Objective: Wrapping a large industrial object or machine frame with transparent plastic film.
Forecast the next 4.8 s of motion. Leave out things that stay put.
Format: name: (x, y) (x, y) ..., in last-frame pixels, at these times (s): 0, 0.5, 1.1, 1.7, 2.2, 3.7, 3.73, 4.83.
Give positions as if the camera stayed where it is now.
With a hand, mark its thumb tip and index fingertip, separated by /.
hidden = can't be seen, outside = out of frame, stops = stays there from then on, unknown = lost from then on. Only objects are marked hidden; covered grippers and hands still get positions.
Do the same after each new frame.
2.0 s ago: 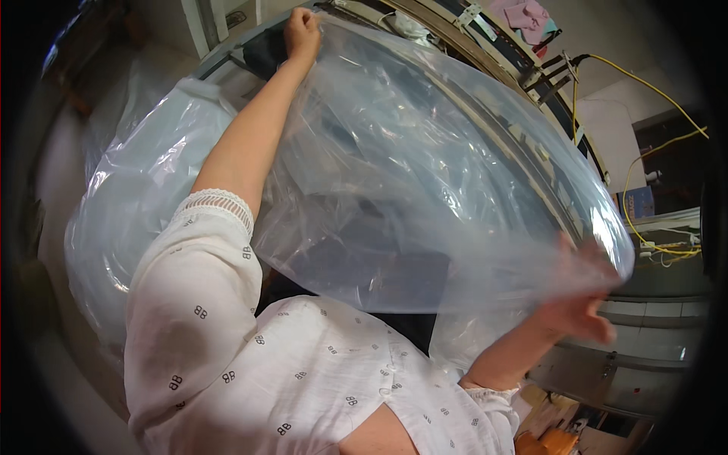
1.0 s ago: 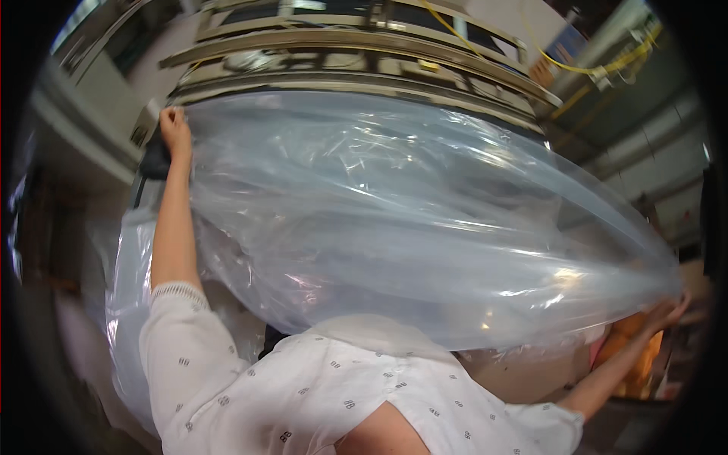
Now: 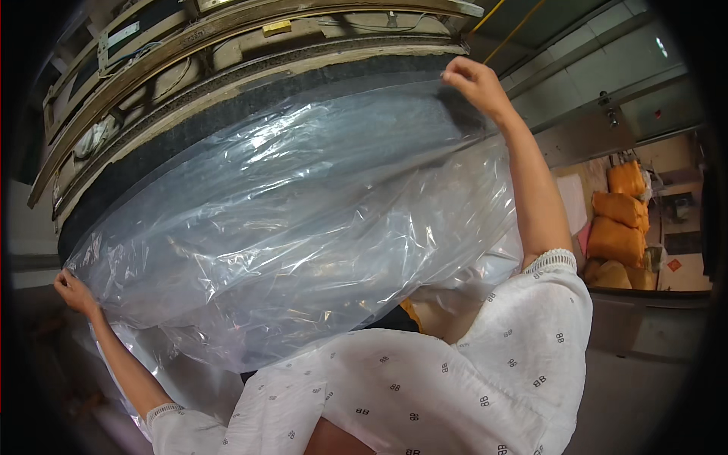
large transparent plastic film: (301, 222) (302, 230) (236, 218) (233, 202) (217, 217) (234, 205) (234, 204) (202, 223)
left hand: (63, 271)/(62, 274) (58, 330)/(56, 321) (43, 256)/(46, 254) (70, 192)/(72, 192) (49, 223)/(50, 218) (72, 186)/(71, 193) (72, 186)/(70, 194) (44, 251)/(50, 246)
right hand: (447, 77)/(451, 74) (426, 88)/(429, 86) (479, 19)/(475, 16) (450, 37)/(453, 37) (459, 36)/(457, 35) (451, 35)/(459, 39) (452, 35)/(461, 39) (464, 62)/(473, 64)

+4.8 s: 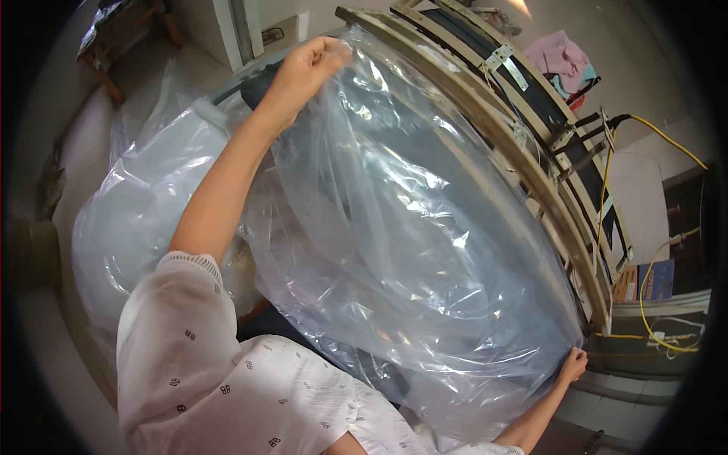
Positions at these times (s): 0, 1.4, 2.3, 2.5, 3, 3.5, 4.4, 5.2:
large transparent plastic film: (409, 245) (420, 337) (444, 338) (438, 334) (399, 348) (389, 351) (427, 319) (427, 352)
left hand: (343, 53)/(343, 59) (349, 345)/(354, 343) (462, 173)/(453, 149) (512, 279)/(509, 260) (362, 191)/(362, 180) (266, 70)/(266, 65) (316, 75)/(304, 72) (341, 72)/(330, 68)
right hand: (574, 349)/(576, 354) (426, 322)/(418, 320) (556, 366)/(567, 351) (549, 343)/(557, 330) (487, 382)/(494, 378) (483, 454)/(485, 452) (573, 367)/(578, 366) (530, 433)/(537, 422)

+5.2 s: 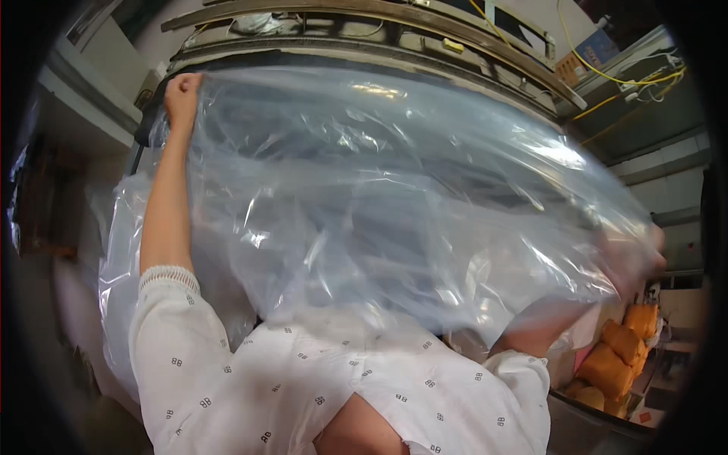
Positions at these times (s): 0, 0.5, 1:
large transparent plastic film: (392, 205) (387, 209) (371, 200)
left hand: (189, 72)/(181, 76) (202, 70)/(196, 73) (188, 85)/(181, 90)
right hand: (573, 227)/(571, 214) (511, 244)/(502, 241) (458, 186)/(485, 158)

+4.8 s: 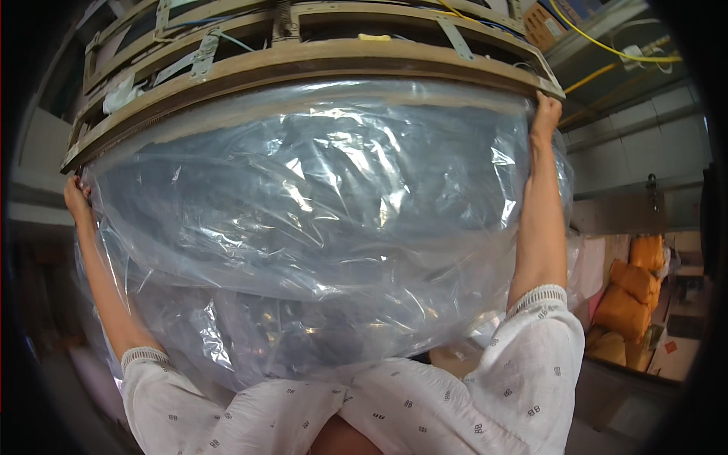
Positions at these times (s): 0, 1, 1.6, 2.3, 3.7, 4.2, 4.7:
large transparent plastic film: (318, 233) (400, 263) (310, 305) (348, 272) (341, 393) (333, 237) (346, 280)
left hand: (73, 178)/(77, 176) (460, 148)/(446, 151) (56, 319)/(55, 318) (86, 236)/(92, 243) (105, 187)/(107, 185) (85, 222)/(88, 220) (88, 207)/(88, 207)
right hand: (537, 92)/(540, 101) (529, 152)/(540, 146) (449, 319)/(449, 314) (584, 156)/(584, 134) unknown

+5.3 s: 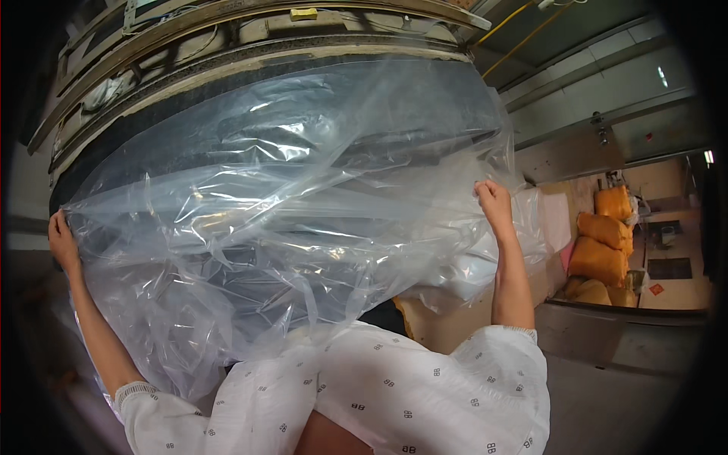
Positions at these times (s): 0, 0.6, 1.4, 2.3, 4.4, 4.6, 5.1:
large transparent plastic film: (296, 210) (281, 204) (310, 221) (261, 184) (296, 236) (323, 219) (360, 204)
left hand: (59, 214)/(59, 211) (57, 227)/(55, 222) (65, 363)/(62, 355) (51, 174)/(52, 175) (55, 357)/(46, 350) (140, 147)/(145, 127) (380, 97)/(391, 88)
right hand: (480, 186)/(480, 194) (402, 87)/(410, 69) (418, 72)/(429, 69) (446, 44)/(446, 45) (344, 115)/(339, 102) (369, 124)/(367, 99) (385, 144)/(388, 105)

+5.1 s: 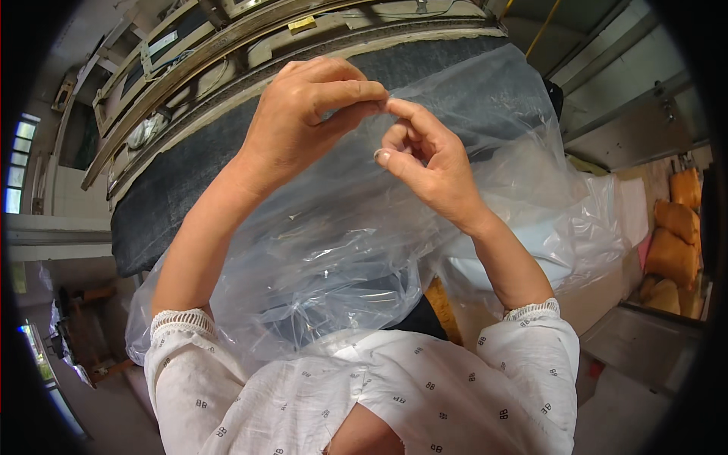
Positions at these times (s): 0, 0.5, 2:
large transparent plastic film: (358, 227) (379, 194) (258, 241)
left hand: (366, 106)/(375, 94) (228, 136)/(227, 125) (108, 232)/(109, 232)
right hand: (385, 157)/(384, 112) (459, 80)/(452, 75) (298, 287)/(286, 258)

